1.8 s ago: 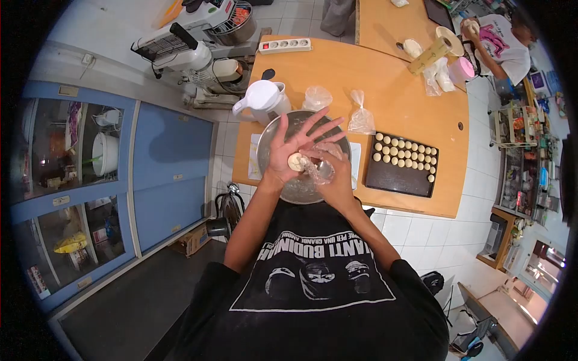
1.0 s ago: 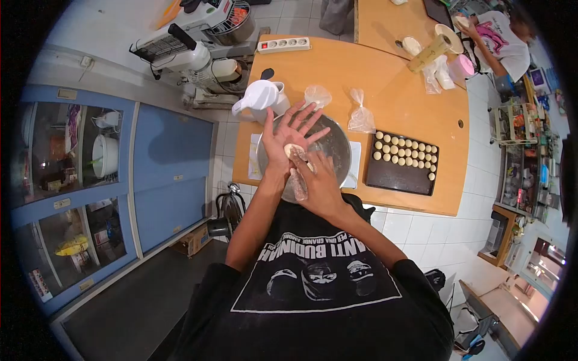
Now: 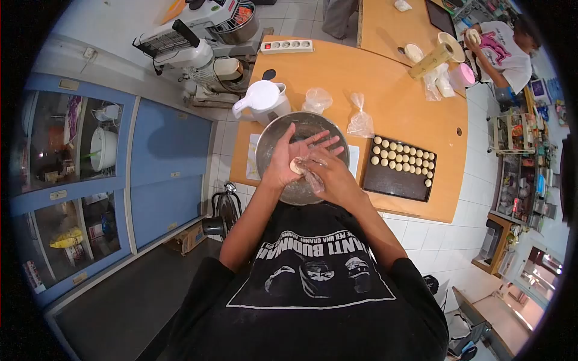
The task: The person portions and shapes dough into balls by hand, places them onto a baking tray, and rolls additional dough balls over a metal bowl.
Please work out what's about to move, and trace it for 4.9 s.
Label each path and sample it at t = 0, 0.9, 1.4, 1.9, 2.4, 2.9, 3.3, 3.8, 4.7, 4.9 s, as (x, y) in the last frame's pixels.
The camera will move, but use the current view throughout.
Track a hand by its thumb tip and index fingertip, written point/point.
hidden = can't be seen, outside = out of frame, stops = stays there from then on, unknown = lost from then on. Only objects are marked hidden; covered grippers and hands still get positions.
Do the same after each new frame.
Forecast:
small dough ball: (296, 165) (304, 167) (319, 142) (313, 158) (308, 160) (309, 162) (308, 157) (304, 163) (287, 157) (291, 161)
left hand: (295, 122)/(331, 134) (304, 121)/(337, 135) (318, 151)/(322, 137) (312, 166)/(317, 159) (309, 173)/(312, 155) (310, 172)/(314, 153) (306, 161)/(312, 145) (305, 170)/(308, 152) (287, 166)/(291, 146) (288, 168)/(295, 153)
right hand: (313, 180)/(300, 164) (316, 172)/(308, 160) (324, 143)/(324, 140) (324, 165)/(319, 148) (324, 163)/(319, 151) (323, 169)/(318, 155) (322, 170)/(316, 154) (315, 168)/(314, 155) (299, 167)/(301, 159) (302, 168)/(302, 152)

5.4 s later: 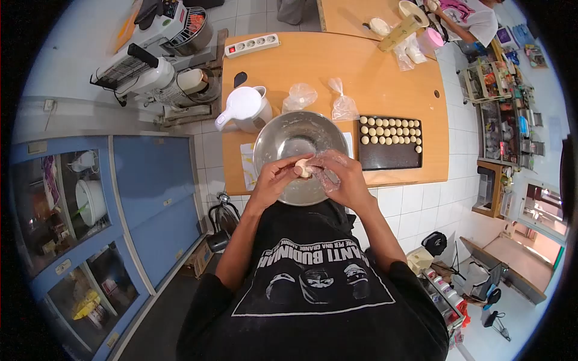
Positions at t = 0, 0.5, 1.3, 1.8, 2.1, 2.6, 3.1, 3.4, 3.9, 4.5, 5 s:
small dough ball: (303, 168) (297, 162) (292, 167) (284, 164) (291, 163) (288, 171) (282, 165) (288, 171) (290, 169) (290, 169) (290, 164)
left hand: (302, 169)/(310, 157) (292, 162)/(300, 152) (283, 163)/(297, 159) (282, 169)/(287, 151) (285, 165)/(292, 151) (278, 160)/(291, 164) (276, 166)/(287, 150) (284, 175)/(290, 156) (283, 169)/(291, 155) (293, 179)/(294, 158) (292, 175)/(294, 153)
right hand: (319, 180)/(311, 163) (312, 174)/(303, 158) (306, 173)/(301, 163) (300, 176)/(294, 160) (308, 174)/(300, 160) (306, 178)/(294, 163) (296, 176)/(296, 158) (304, 181)/(297, 165) (306, 182)/(302, 168) (302, 181)/(298, 168) (303, 170)/(302, 157)

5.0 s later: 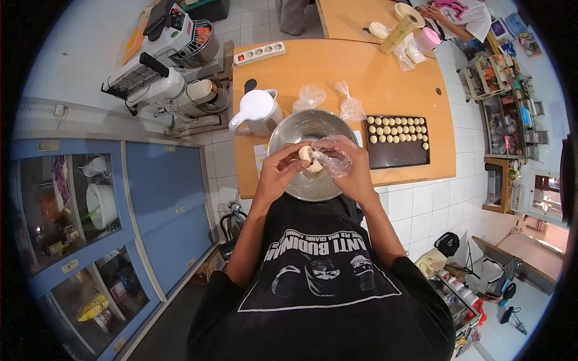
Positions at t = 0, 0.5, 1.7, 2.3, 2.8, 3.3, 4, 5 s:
small dough ball: (306, 153) (306, 158) (311, 160) (311, 164) (313, 174) (311, 170) (310, 164) (310, 162)
left hand: (308, 164)/(308, 144) (306, 163)/(309, 147) (302, 160)/(313, 154) (304, 163)/(314, 159) (307, 165)/(318, 167) (307, 171)/(316, 161) (313, 176)/(313, 154) (308, 162)/(312, 155)
right hand: (319, 158)/(317, 146) (321, 163)/(319, 152) (326, 172)/(323, 154) (327, 168)/(326, 154) (327, 175)/(324, 164) (328, 179)/(321, 163) (324, 177)/(321, 159) (325, 174)/(322, 159)

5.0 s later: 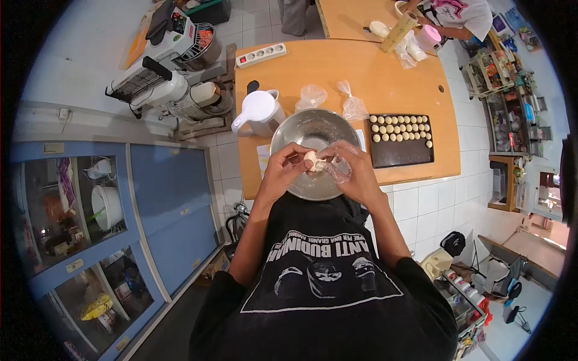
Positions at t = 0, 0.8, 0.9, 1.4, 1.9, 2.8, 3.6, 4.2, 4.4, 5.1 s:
small dough ball: (311, 160) (314, 162) (315, 164) (317, 148) (319, 153) (321, 160) (323, 161) (322, 166) (327, 161) (334, 160)
left hand: (309, 160)/(312, 153) (303, 151)/(319, 156) (307, 154)/(321, 161) (313, 151)/(316, 141) (317, 153)/(318, 143) (312, 149)/(320, 150) (317, 159)/(324, 155) (315, 158)/(325, 163) (319, 154)/(329, 158) (328, 155)/(335, 158)
right hand: (326, 172)/(322, 157) (328, 169)/(326, 157) (328, 169)/(326, 159) (329, 168)/(328, 154) (328, 169)/(327, 150) (326, 171)/(323, 150) (328, 172)/(324, 150) (331, 178)/(324, 157) (334, 173)/(331, 152) (338, 171)/(336, 150)

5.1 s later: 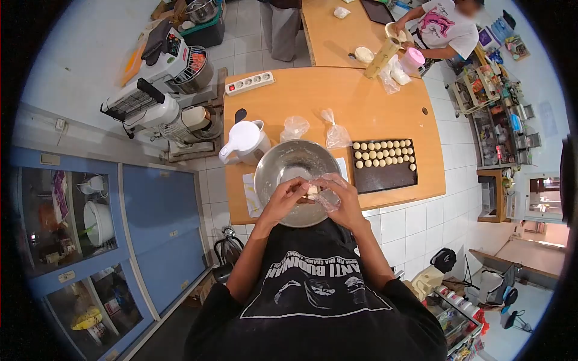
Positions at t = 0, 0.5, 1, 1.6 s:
small dough ball: (312, 190) (309, 186) (306, 186) (294, 189)
left hand: (307, 186)/(314, 188) (304, 184)/(313, 186) (299, 180)/(309, 182) (285, 159)/(313, 156)
right hand: (317, 201)/(314, 181) (316, 198)/(312, 178) (310, 198)/(309, 176) (296, 201)/(297, 176)

